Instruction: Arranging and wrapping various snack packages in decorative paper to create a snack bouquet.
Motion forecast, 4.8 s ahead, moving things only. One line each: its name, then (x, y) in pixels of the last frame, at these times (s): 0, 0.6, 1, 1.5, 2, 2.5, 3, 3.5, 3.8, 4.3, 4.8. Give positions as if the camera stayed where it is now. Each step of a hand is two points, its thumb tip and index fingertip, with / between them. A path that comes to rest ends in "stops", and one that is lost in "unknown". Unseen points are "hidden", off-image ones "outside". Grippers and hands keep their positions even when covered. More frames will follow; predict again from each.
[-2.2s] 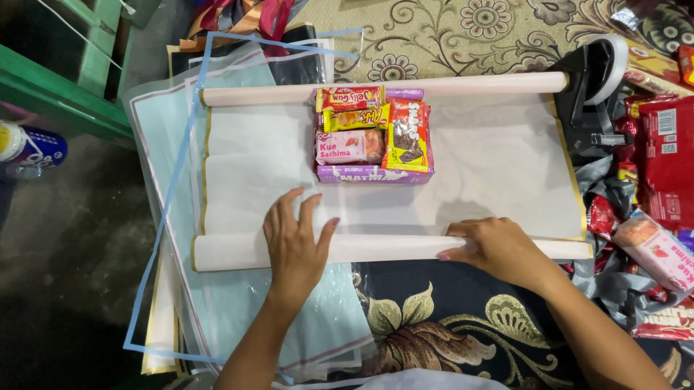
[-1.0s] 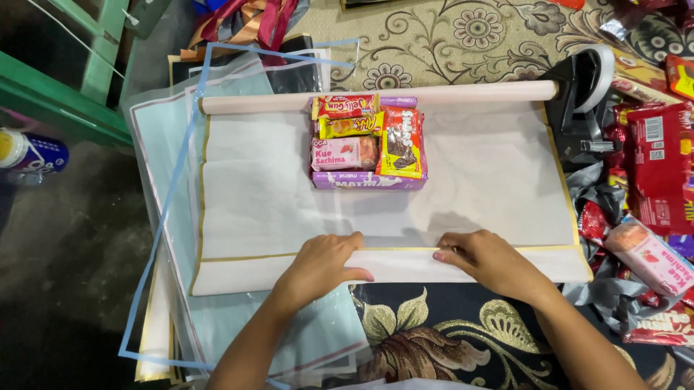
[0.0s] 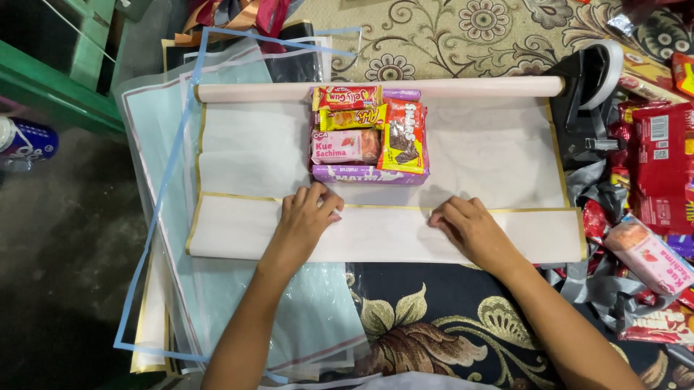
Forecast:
pale pink wrapping paper with gold trim: (384, 175) (384, 175) (384, 174) (381, 171) (380, 163) stops
left hand: (338, 216)/(336, 212) (340, 226)/(352, 217) (375, 269)/(367, 242) (353, 265)/(351, 243) (326, 230)/(309, 228) (314, 213)/(287, 214) (308, 210)/(281, 209) (334, 229)/(338, 227) (351, 236)/(346, 223) (347, 220)/(338, 218) (344, 224)/(326, 233)
right hand: (433, 224)/(436, 222) (411, 273)/(415, 245) (413, 266)/(418, 246) (420, 257)/(429, 244) (442, 236)/(455, 234) (451, 221)/(465, 222) (448, 220)/(463, 215) (453, 232)/(433, 224) (436, 226)/(430, 213) (439, 228)/(449, 223) (441, 226)/(454, 231)

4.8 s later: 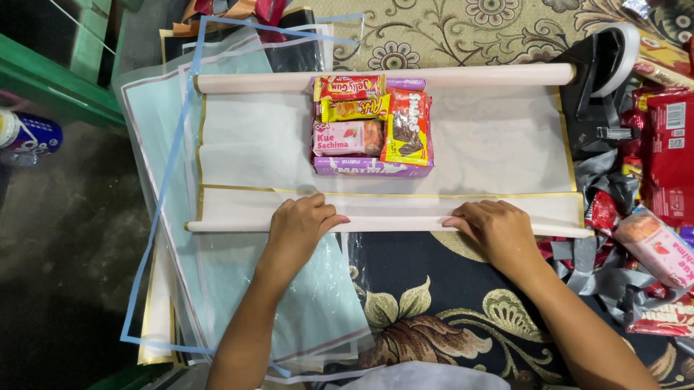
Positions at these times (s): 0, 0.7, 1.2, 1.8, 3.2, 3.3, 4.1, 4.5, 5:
bundle of colorful snack packs: (372, 126) (372, 126) (372, 126) (372, 126) (374, 135) (374, 136) (371, 147) stops
left hand: (347, 217)/(329, 226) (339, 215)/(335, 208) (351, 236)/(349, 223) (357, 216)/(341, 209) (355, 226)/(355, 210) (356, 216)/(354, 205) (359, 205)/(352, 204) (358, 204)/(351, 203) (364, 199)/(358, 191)
right hand: (446, 218)/(459, 223) (441, 219)/(454, 219) (434, 233)/(445, 226) (445, 214)/(452, 212) (436, 220)/(440, 207) (438, 214)/(441, 206) (426, 219)/(438, 197) (379, 207)/(390, 193) (382, 191)/(392, 191)

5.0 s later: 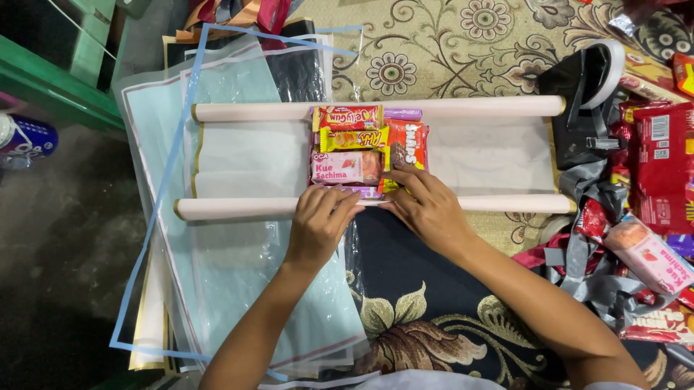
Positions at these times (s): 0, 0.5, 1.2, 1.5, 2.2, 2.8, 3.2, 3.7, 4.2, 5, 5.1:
left hand: (363, 205)/(357, 197) (358, 206)/(358, 189) (373, 200)/(365, 196) (373, 200)/(365, 200) (376, 198)/(381, 192) (375, 193)/(373, 193) (333, 209)/(315, 192) (361, 208)/(338, 180) (386, 197)/(393, 194) stops
right hand: (381, 197)/(390, 197) (378, 197)/(393, 198) (379, 198)/(394, 198) (374, 208)/(386, 194) (381, 197)/(395, 196) (382, 199)/(390, 195) (385, 196)/(391, 195) (386, 197)/(393, 195) (387, 192)/(398, 194) (625, 120)/(622, 128) (607, 121)/(609, 132)

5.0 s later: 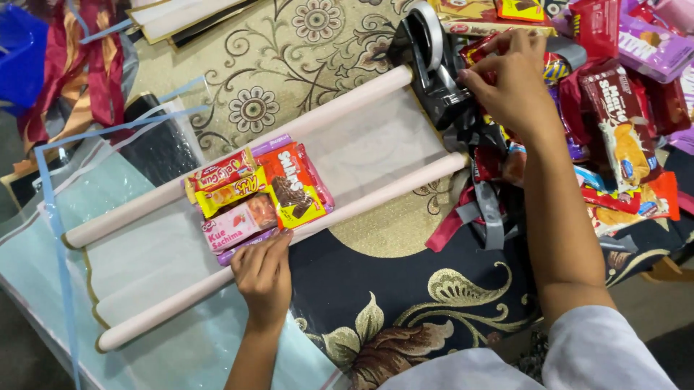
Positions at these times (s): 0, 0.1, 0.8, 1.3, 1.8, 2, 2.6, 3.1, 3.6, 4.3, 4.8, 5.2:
left hand: (285, 238)/(288, 236) (283, 237)/(289, 236) (285, 239)/(287, 236) (286, 240)/(285, 236) (281, 237)/(280, 234) (281, 237)/(278, 237) (275, 238)/(267, 235) (271, 237)/(274, 226) (270, 238)/(279, 228) (264, 243)/(274, 230) (270, 239)/(268, 229) (268, 244)/(261, 231)
right hand: (460, 72)/(464, 78) (447, 79)/(455, 85) (471, 116)/(492, 128) (486, 112)/(487, 125) (405, 160)/(403, 156) (336, 219)/(331, 212) (291, 248)/(284, 216) (290, 248)/(301, 231) (294, 252)/(304, 245) (291, 255)/(281, 246) (295, 259)/(279, 248) (296, 262)/(279, 248)

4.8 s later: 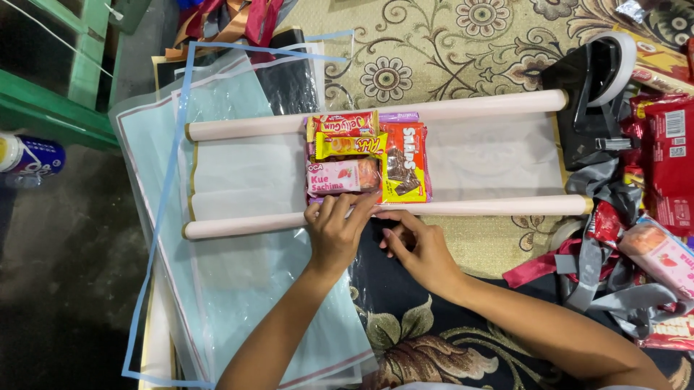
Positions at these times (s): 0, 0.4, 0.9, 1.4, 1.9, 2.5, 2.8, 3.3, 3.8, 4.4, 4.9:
pale pink wrapping paper with gold trim: (378, 165) (377, 164) (378, 166) (375, 167) (374, 169) (376, 173) (375, 167) (374, 168) (328, 164) (381, 173) (401, 157)
bundle of colorful snack packs: (369, 157) (368, 157) (367, 161) (367, 161) (367, 161) (367, 161) (366, 160) (365, 161) (329, 155) (378, 154) (401, 139)
left hand: (375, 205)/(379, 194) (373, 208)/(370, 194) (319, 197)/(338, 177) (291, 191)/(316, 175) (245, 187)/(269, 171) (350, 255)/(327, 234) (344, 219)/(347, 224) (334, 198)/(344, 207) (309, 196)/(291, 191) (329, 162)/(327, 132) (353, 141)/(353, 113)
right hand: (386, 232)/(375, 216) (386, 236)/(378, 217) (356, 276)/(345, 247) (346, 274)/(333, 245) (327, 286)/(315, 249) (366, 128)/(358, 111) (350, 114)/(356, 111) (343, 108)/(354, 119) (324, 94)/(335, 106) (419, 127)/(416, 142) (447, 124)/(441, 130)

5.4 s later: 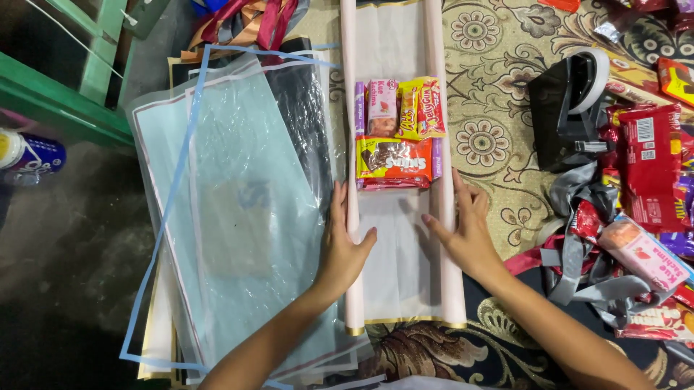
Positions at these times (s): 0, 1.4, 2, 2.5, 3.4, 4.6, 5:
left hand: (372, 233)/(333, 182) (383, 256)/(362, 203) (382, 247)/(372, 208) (393, 223)/(381, 198) (402, 209)/(390, 199) (397, 212)/(388, 204) (396, 212)/(386, 203)
right hand: (429, 221)/(456, 172) (418, 266)/(446, 196) (423, 263)/(426, 205) (418, 251)/(421, 190) (427, 201)/(414, 210) (401, 127)/(412, 106) (408, 119)/(416, 94)

